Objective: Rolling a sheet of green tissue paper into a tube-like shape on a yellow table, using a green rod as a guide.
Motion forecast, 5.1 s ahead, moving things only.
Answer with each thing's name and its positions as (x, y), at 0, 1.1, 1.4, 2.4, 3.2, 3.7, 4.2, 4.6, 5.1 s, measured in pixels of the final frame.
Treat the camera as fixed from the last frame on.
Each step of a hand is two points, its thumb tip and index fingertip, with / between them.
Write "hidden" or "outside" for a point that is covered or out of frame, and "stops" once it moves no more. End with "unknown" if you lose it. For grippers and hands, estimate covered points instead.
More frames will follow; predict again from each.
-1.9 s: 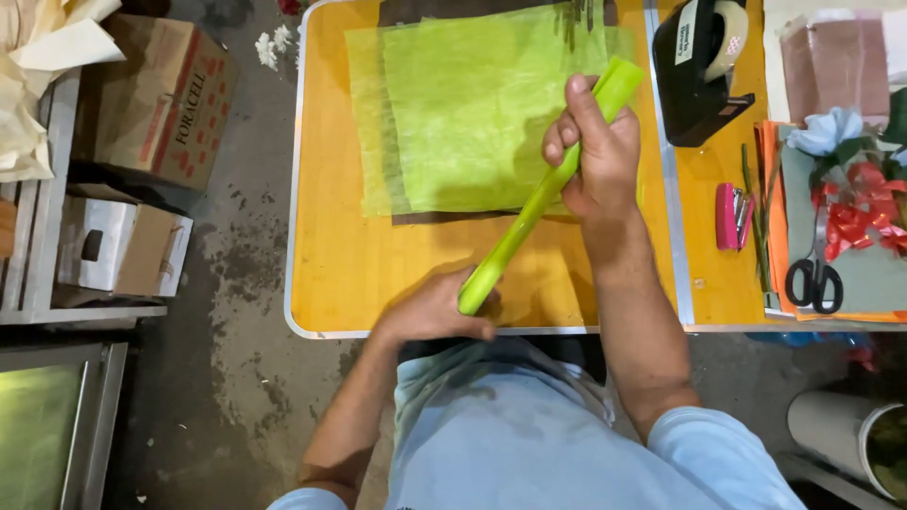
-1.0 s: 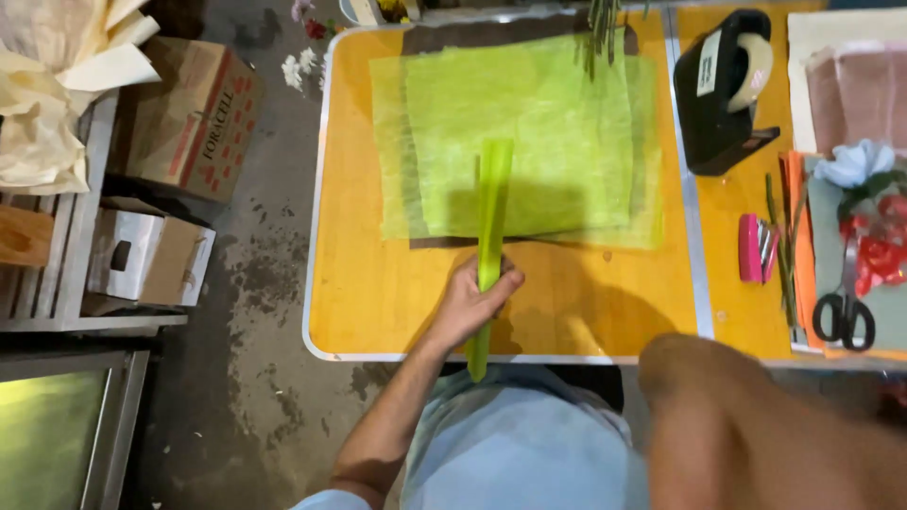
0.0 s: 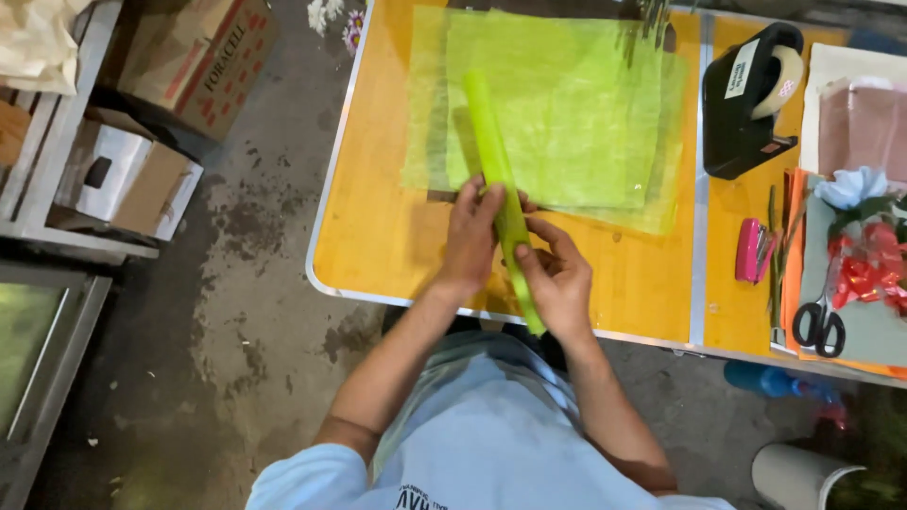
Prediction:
rolled green tissue paper tube: (505, 201) (468, 182) (532, 159) (607, 168) (653, 197) (659, 213) (657, 217) (662, 228) (746, 229)
left hand: (497, 187)/(500, 173) (457, 111)/(465, 151) (550, 179)/(570, 182) (618, 230)/(588, 229) (599, 245)/(582, 227) (596, 266)/(580, 241) (578, 274)/(564, 260) (592, 218)/(626, 199) (706, 270)/(688, 260)
right hand: (521, 248)/(533, 220) (499, 237)/(512, 225) (556, 200)/(539, 221) (638, 170)/(613, 175) (619, 193)/(653, 160) (626, 205)/(656, 175) (635, 207)/(653, 184) (678, 218)/(657, 226) (711, 250)/(730, 203)

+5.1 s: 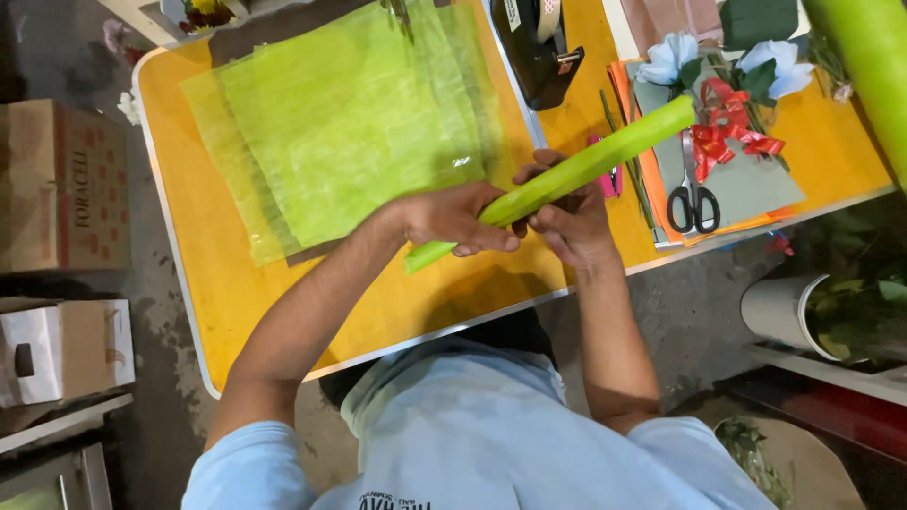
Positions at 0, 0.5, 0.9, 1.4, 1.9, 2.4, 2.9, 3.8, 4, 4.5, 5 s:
rolled green tissue paper tube: (550, 184) (562, 158) (555, 155) (485, 93) (466, 89) (492, 163) (569, 106) (593, 98) (590, 97) (592, 95) (602, 101)
strip of clear tape: hidden hidden hidden hidden (557, 19) (576, 36) (569, 68) (570, 80) (566, 80) (570, 85) (576, 104)
left hand: (523, 247)/(509, 242) (526, 197)/(529, 196) (523, 200)/(521, 174) (469, 147)/(475, 155) (454, 129)/(457, 158) (458, 197)/(454, 190) (537, 128)/(539, 106) (564, 121)/(549, 120) (559, 122)/(547, 120) (567, 120)/(569, 109) (572, 121)/(568, 123)
right hand: (535, 214)/(537, 157) (549, 173)/(554, 152) (547, 157)/(554, 156) (568, 24)/(575, 66) (568, 22)/(565, 48) (599, 59)/(594, 66) (587, 101)/(582, 114) (584, 131)/(579, 130) (578, 136)/(572, 135) (583, 140)/(577, 135) (587, 146)/(582, 139)

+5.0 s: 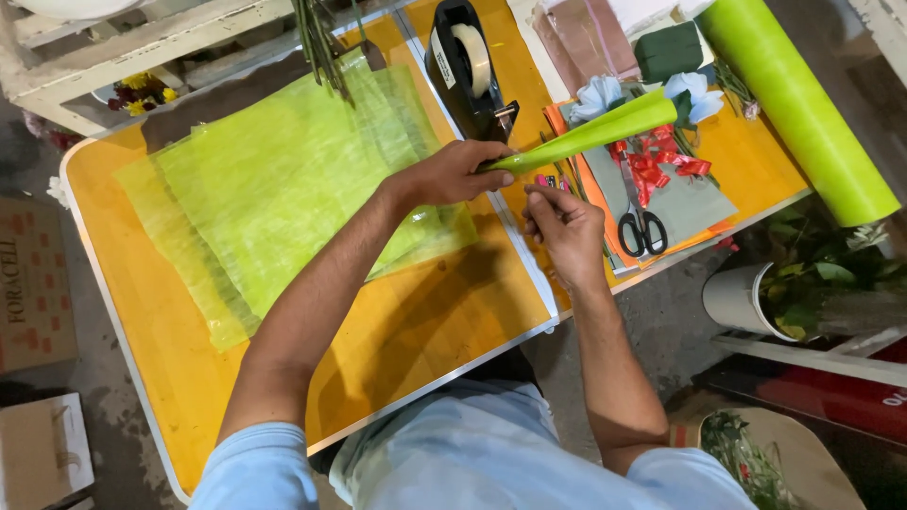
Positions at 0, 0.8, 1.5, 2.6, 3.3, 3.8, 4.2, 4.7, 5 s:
rolled green tissue paper tube: (541, 156) (544, 161) (541, 160) (547, 159) (534, 149) (536, 151) (533, 155) (522, 149) (523, 147)
left hand: (516, 178)/(514, 177) (520, 178)/(529, 180) (512, 167)/(524, 179) (508, 179)/(509, 162) (517, 163)/(510, 173) (510, 162)/(509, 175) (512, 164)/(511, 178) (517, 184)/(513, 145) (514, 168)/(509, 150)
right hand: (535, 197)/(529, 190) (534, 200)/(544, 183) (540, 193)/(555, 166) (521, 188)/(524, 189) (529, 171)/(526, 166) (528, 170)/(528, 165) (543, 171)/(541, 164) (523, 167)/(518, 167) (518, 169)/(514, 164)

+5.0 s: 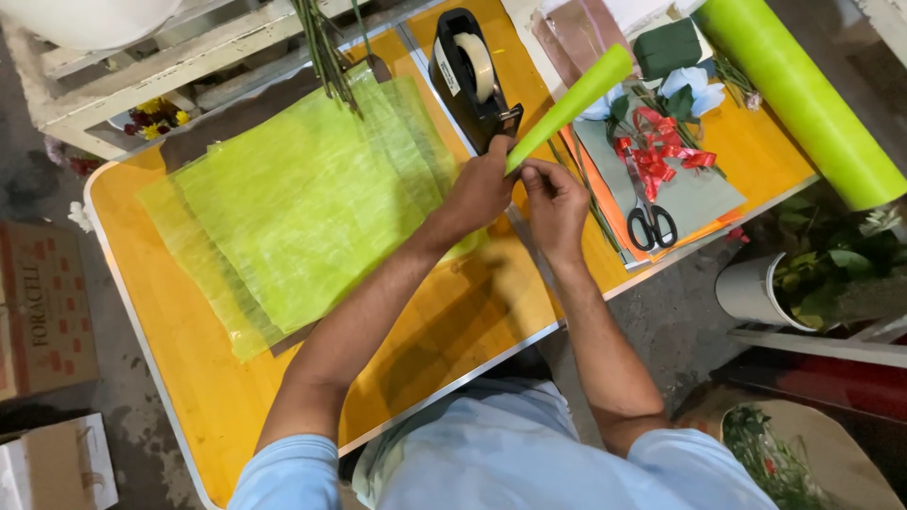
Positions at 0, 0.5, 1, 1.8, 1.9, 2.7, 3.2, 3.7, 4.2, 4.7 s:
rolled green tissue paper tube: (527, 146) (537, 153) (552, 145) (545, 145) (555, 153) (551, 146) (549, 138) (554, 136) (544, 141) (535, 131)
left hand: (520, 167)/(513, 150) (520, 176)/(525, 156) (526, 170)/(543, 122) (525, 170)/(516, 182) (530, 179)/(516, 185) (521, 182)/(523, 151) (530, 142)/(524, 141) (532, 131)/(529, 134) (511, 171)/(513, 170) (527, 150)/(508, 160)
right hand: (523, 167)/(519, 163) (523, 171)/(544, 163) (571, 156)/(555, 155) (573, 131)/(547, 121) (567, 138)/(551, 125) (550, 147)/(548, 138) (544, 146)/(545, 144) (550, 137)/(549, 136) (547, 127)/(538, 122) (531, 135)/(542, 109)

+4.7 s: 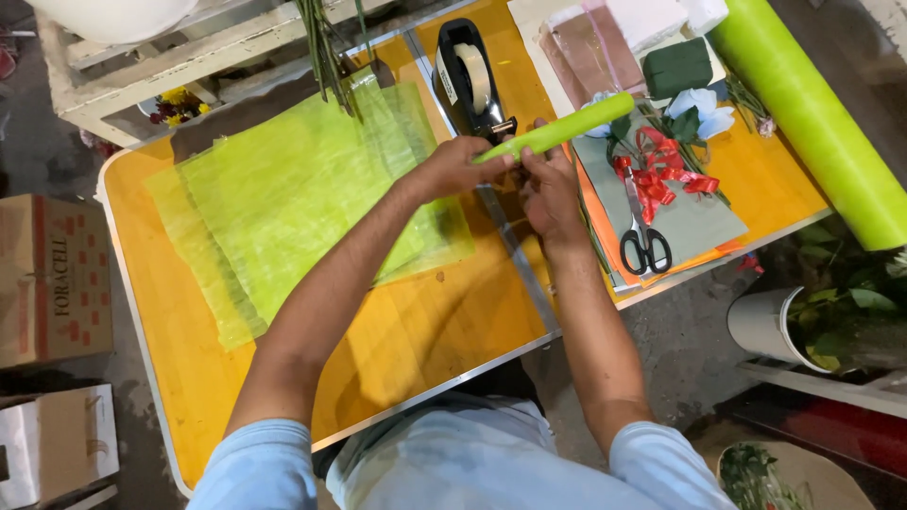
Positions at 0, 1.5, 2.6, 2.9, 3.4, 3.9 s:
rolled green tissue paper tube: (527, 143) (522, 160) (324, 331) (285, 368) (262, 349) (227, 328)
left hand: (514, 162)/(499, 171) (509, 184)/(505, 173) (332, 355)/(356, 355) (294, 395)/(319, 372) (272, 374)/(282, 358) (253, 360)/(251, 344)
right hand: (522, 147)/(538, 121) (508, 156)/(512, 162) (326, 382)/(321, 378) (299, 413)/(290, 406) (300, 392)/(281, 375) (290, 354)/(280, 323)

